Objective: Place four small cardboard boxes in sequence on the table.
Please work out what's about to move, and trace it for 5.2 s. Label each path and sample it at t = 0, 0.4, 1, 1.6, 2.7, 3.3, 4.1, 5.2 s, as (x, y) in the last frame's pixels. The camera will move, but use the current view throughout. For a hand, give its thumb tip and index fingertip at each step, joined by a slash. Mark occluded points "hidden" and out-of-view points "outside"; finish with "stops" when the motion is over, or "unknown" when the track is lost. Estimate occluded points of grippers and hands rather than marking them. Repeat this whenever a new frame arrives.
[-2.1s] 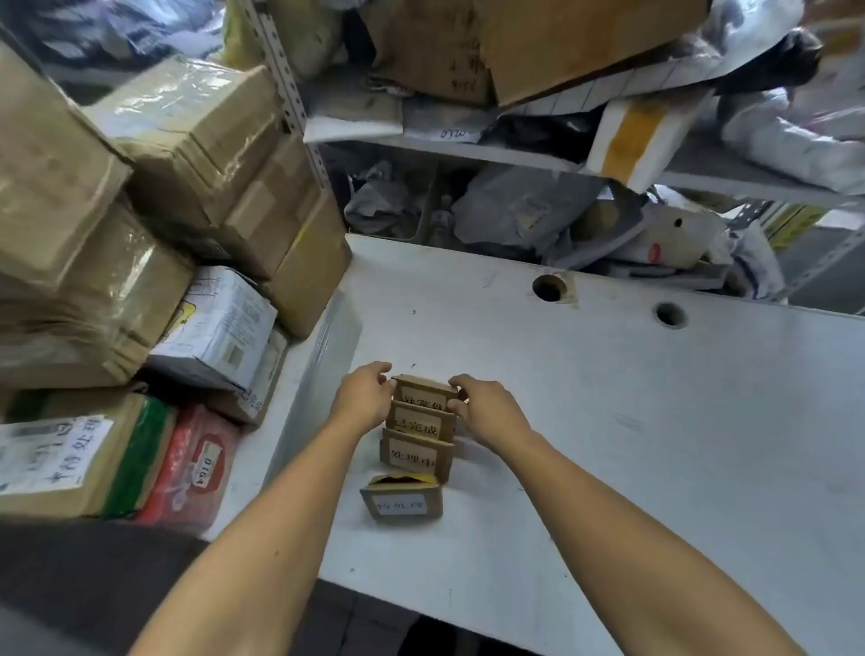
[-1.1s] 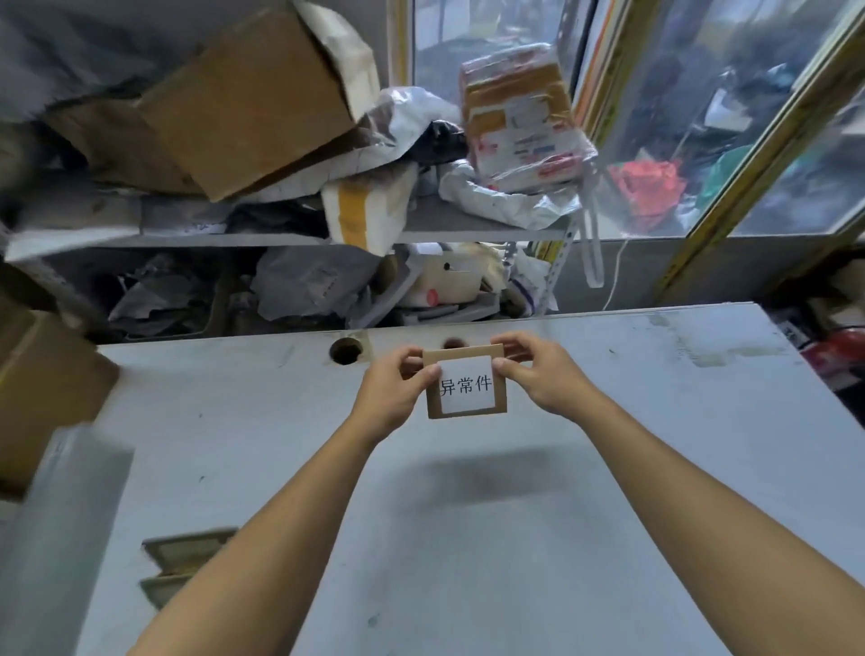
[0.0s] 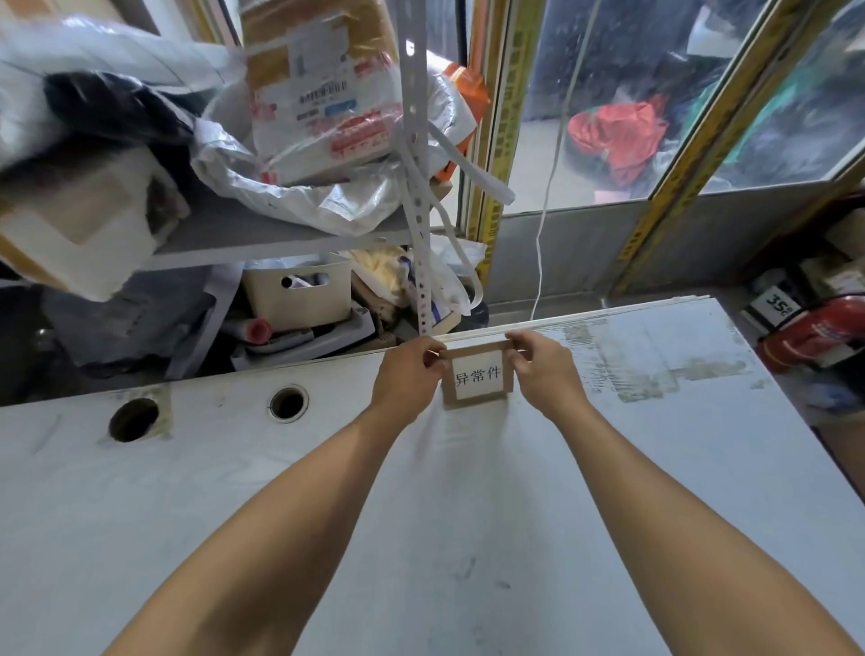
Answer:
small cardboard box sign labeled 已完成: outside outside outside outside outside (308, 438) (325, 410) (321, 409)
left hand: (442, 362)/(444, 352) (444, 377)/(441, 361) (375, 382)/(375, 364) outside outside (248, 448)/(249, 444) (276, 425)/(280, 417) (43, 495)/(54, 480)
right hand: (514, 346)/(506, 333) (514, 362)/(513, 340) (448, 372)/(436, 335) outside (5, 569)/(16, 541) (345, 440)/(341, 434) (363, 412)/(359, 406) (131, 484)/(144, 449)

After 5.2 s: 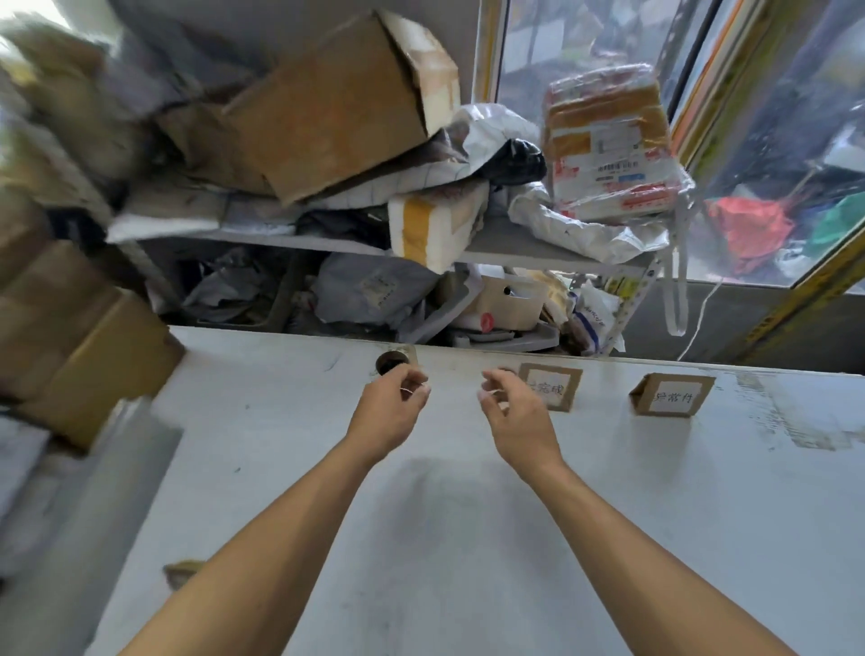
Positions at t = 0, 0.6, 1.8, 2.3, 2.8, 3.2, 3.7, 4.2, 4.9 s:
small cardboard box sign labeled 处理中: (224, 590) (224, 590) (401, 389) (422, 375) stops
small cardboard box sign labeled 待处理: (217, 642) (217, 642) (217, 642) (217, 642) (217, 642) (217, 642) (217, 642) (217, 642) (275, 500)
left hand: (426, 382)/(425, 376) (175, 515)/(185, 502) (372, 379)/(372, 380) (391, 374)/(394, 367) (396, 379)/(396, 369) (385, 383)/(381, 369) (318, 400)/(320, 388) (183, 523)/(194, 508) (208, 510)/(203, 499)
right hand: (481, 389)/(482, 371) (216, 551)/(230, 525) (427, 393)/(427, 379) (449, 378)/(447, 368) (455, 385)/(453, 381) (456, 391)/(457, 382) (367, 414)/(369, 401) (182, 619)/(203, 574) (291, 493)/(284, 489)

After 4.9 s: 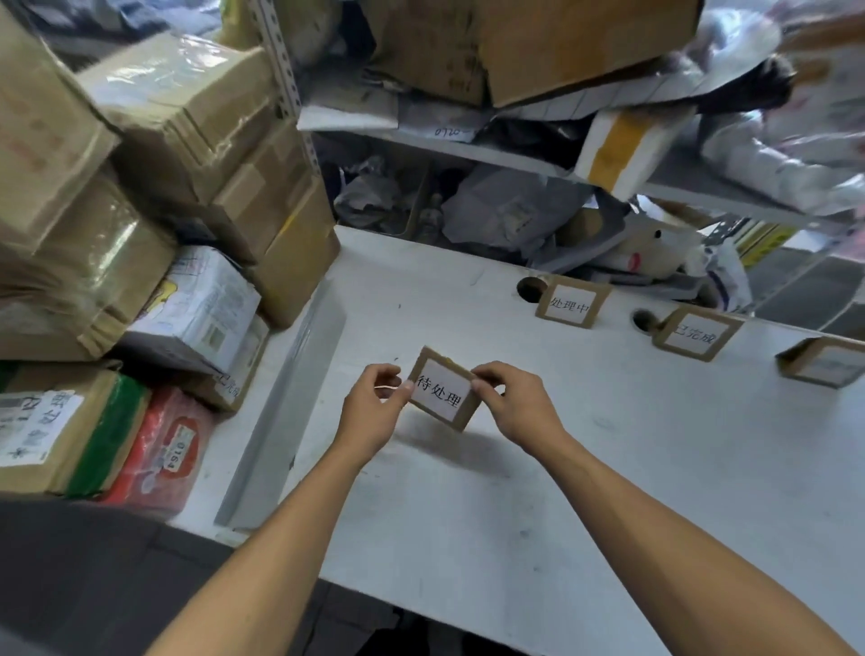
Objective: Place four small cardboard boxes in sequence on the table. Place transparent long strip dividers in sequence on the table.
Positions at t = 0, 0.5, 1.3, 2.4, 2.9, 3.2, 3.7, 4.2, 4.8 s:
small cardboard box sign labeled 待处理: (442, 388) (462, 331) (449, 279) (441, 273) stops
clear divider with black strip: hidden hidden hidden hidden hidden (268, 412) (241, 402) (209, 331) (431, 302)
left hand: (406, 382)/(400, 372) (429, 323)/(432, 317) (414, 280)/(425, 272) (406, 294)/(408, 285) (284, 356)/(271, 333) (275, 393)/(285, 367) (234, 363)/(244, 334) (209, 325)/(224, 302) (429, 308)/(440, 278)
right hand: (476, 381)/(469, 377) (500, 310)/(496, 302) (466, 291)/(467, 276) (438, 315)/(437, 298) (327, 356)/(335, 338) (271, 379)/(309, 356) (260, 385)/(291, 371) (265, 372)/(293, 363) (452, 255)/(465, 250)

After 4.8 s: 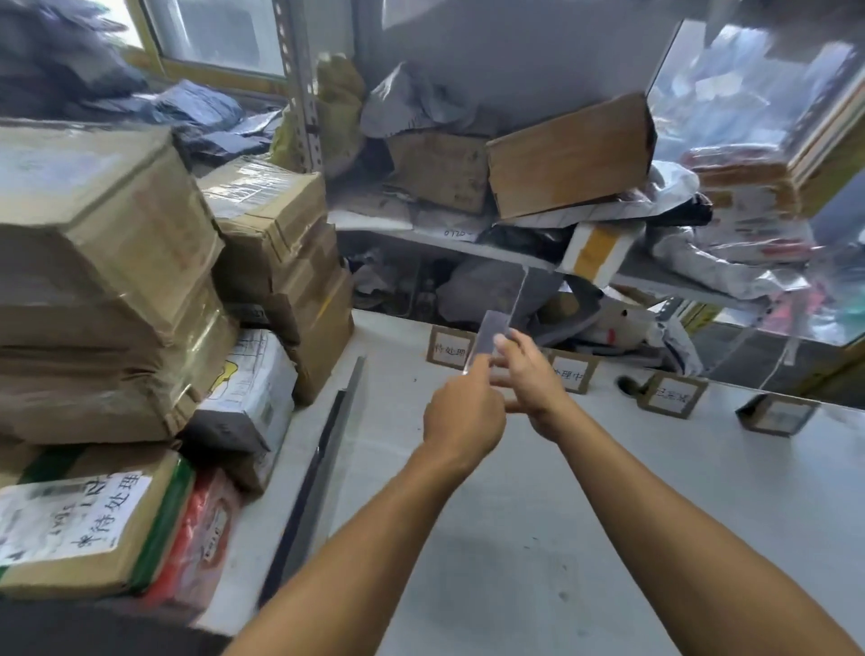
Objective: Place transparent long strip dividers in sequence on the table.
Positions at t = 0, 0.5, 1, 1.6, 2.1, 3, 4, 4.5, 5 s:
clear divider with black strip: (487, 372) (516, 432) (521, 426) (519, 426) stops
clear divider with black strip: hidden hidden hidden hidden hidden hidden (310, 482) (375, 387) (501, 523)
left hand: (485, 377)/(488, 352) (529, 431)/(525, 402) (534, 422)/(530, 396) (544, 432)/(528, 408) (540, 428)/(531, 411) (471, 391)/(471, 380) (304, 474)/(307, 434) (373, 406)/(378, 353) (497, 548)/(494, 495)
right hand: (496, 333)/(498, 329) (529, 392)/(527, 374) (538, 385)/(536, 369) (530, 393)/(532, 383) (528, 394)/(532, 388) (509, 368)/(512, 353) (315, 468)/(335, 452) (422, 364)/(406, 370) (532, 437)/(554, 443)

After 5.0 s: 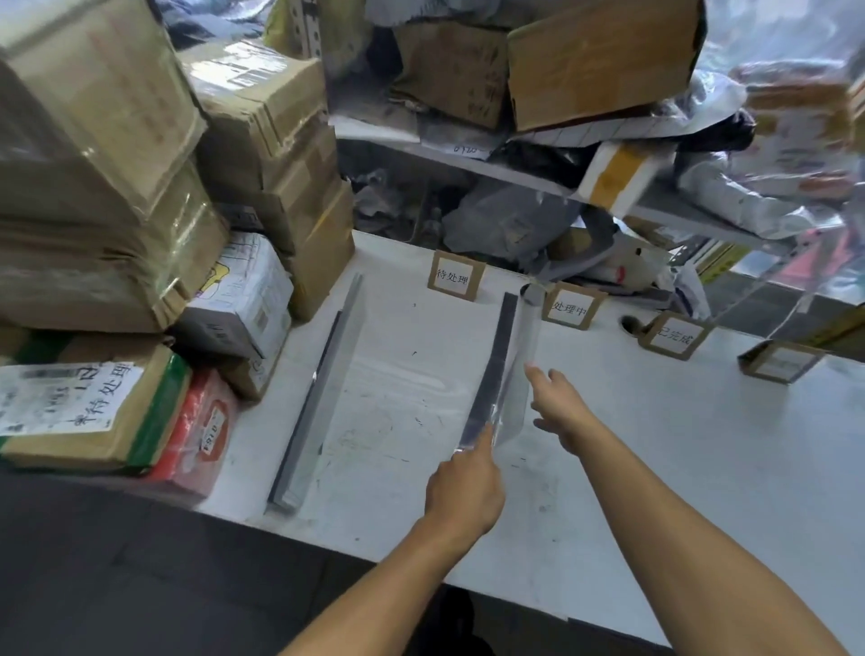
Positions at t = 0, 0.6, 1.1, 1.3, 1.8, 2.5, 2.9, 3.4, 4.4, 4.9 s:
clear divider with black strip: (489, 440) (497, 463) (497, 466) (496, 461) (494, 462) (512, 467) stops
left hand: (484, 459)/(485, 412) (523, 481)/(518, 437) (550, 494)/(517, 444) (547, 479)/(515, 433) (534, 452)/(505, 410) (558, 489)/(540, 439) (560, 489)/(542, 438) (565, 469)/(533, 430) (476, 376)/(462, 354) (335, 388)/(323, 361)
right hand: (528, 362)/(550, 371) (522, 393)/(525, 378) (517, 398)/(529, 385) (520, 397)/(536, 388) (521, 388)/(532, 378) (547, 403)/(548, 398) (548, 403)/(549, 403) (542, 387)/(557, 396) (490, 346)/(502, 327) (335, 366)/(350, 351)

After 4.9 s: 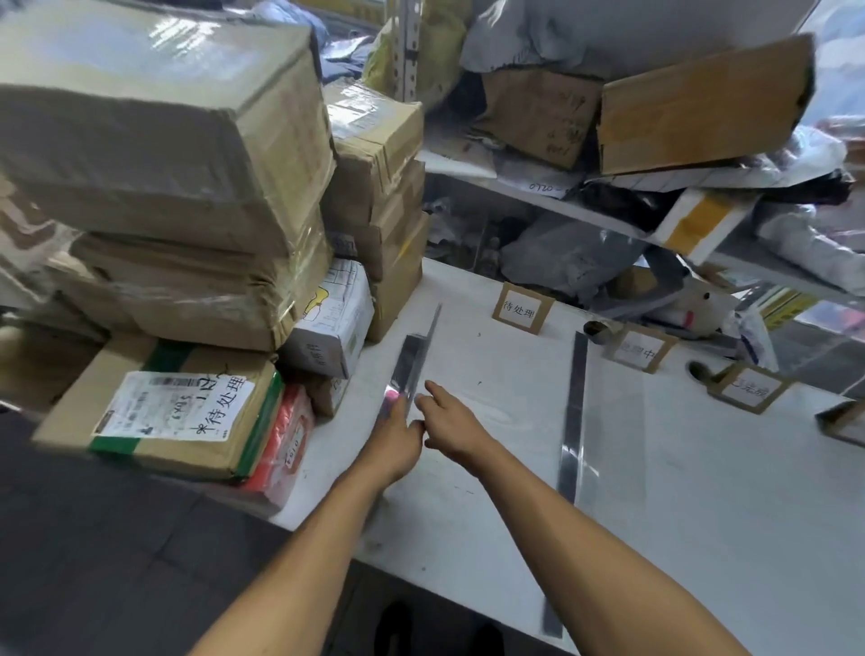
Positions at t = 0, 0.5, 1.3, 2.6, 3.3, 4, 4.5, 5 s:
clear divider with black strip: (397, 413) (388, 384) (792, 422) (706, 458) stops
clear divider with black strip: hidden hidden hidden hidden hidden (394, 421) (389, 386) (691, 388)
left hand: (417, 415)/(404, 387) (397, 362)/(403, 320) (847, 442)/(850, 385) (772, 461)/(733, 423) (653, 372)/(652, 356) (395, 441)/(394, 404) (395, 386)/(400, 341) (706, 418)/(710, 368)
right hand: (419, 394)/(428, 379) (412, 384)/(414, 380) (845, 363)/(836, 335) (747, 405)/(737, 401) (677, 356)/(673, 327) (415, 430)/(429, 407) (423, 401)/(431, 387) (746, 312)/(729, 290)

